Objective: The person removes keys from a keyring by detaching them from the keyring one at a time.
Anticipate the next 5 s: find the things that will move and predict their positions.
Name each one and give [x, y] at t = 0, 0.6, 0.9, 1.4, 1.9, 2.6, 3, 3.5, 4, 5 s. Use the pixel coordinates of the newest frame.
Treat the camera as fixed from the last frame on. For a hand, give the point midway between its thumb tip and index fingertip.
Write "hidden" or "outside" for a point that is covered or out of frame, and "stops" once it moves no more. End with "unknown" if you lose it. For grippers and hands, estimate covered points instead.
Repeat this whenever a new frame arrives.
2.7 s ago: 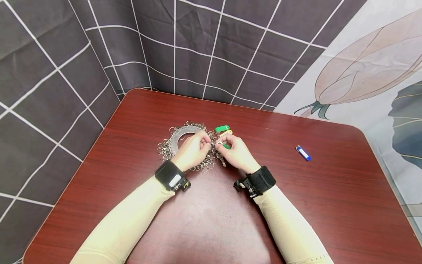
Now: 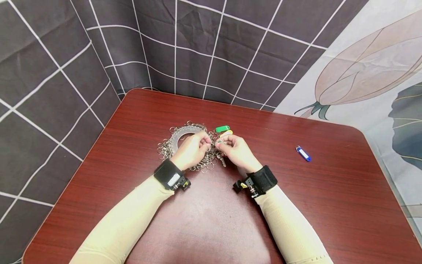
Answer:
key with green tag: [225, 143] [226, 142] [225, 144] [226, 144] [239, 140] [267, 144] [280, 149] [284, 150] stops
left hand: [212, 145] [211, 144] [211, 142] [212, 145] [209, 147] [199, 149] [199, 151] [199, 152] [199, 152] [208, 148]
right hand: [219, 145] [220, 143] [217, 146] [219, 144] [233, 140] [269, 144] [283, 147] [287, 148] [288, 148] [268, 142]

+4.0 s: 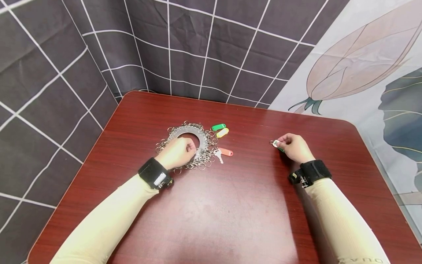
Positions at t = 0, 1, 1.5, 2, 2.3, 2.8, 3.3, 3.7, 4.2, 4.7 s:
left hand: [195, 151] [204, 146] [216, 151] [215, 152] [214, 152] [214, 153] [215, 152] [215, 148] stops
right hand: [282, 143] [262, 138] [229, 149] [221, 151] [221, 152] [225, 152] [226, 148] [225, 145] stops

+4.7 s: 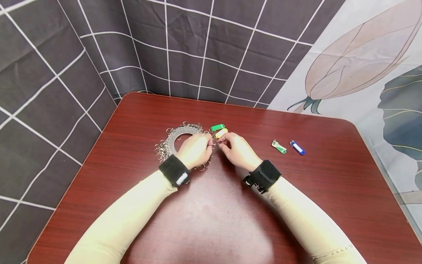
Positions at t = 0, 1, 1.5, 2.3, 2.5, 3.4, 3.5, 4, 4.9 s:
left hand: [212, 146] [210, 144] [210, 144] [210, 142] [210, 142] [209, 141] [209, 141] [210, 140] [212, 137]

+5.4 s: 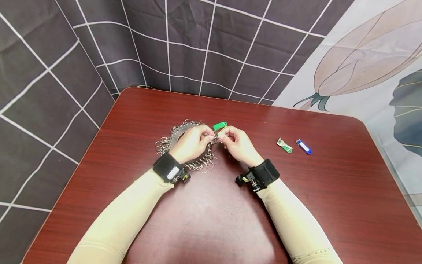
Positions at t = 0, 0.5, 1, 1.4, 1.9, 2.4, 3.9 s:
right hand: [223, 138] [222, 137] [219, 146] [220, 140] stops

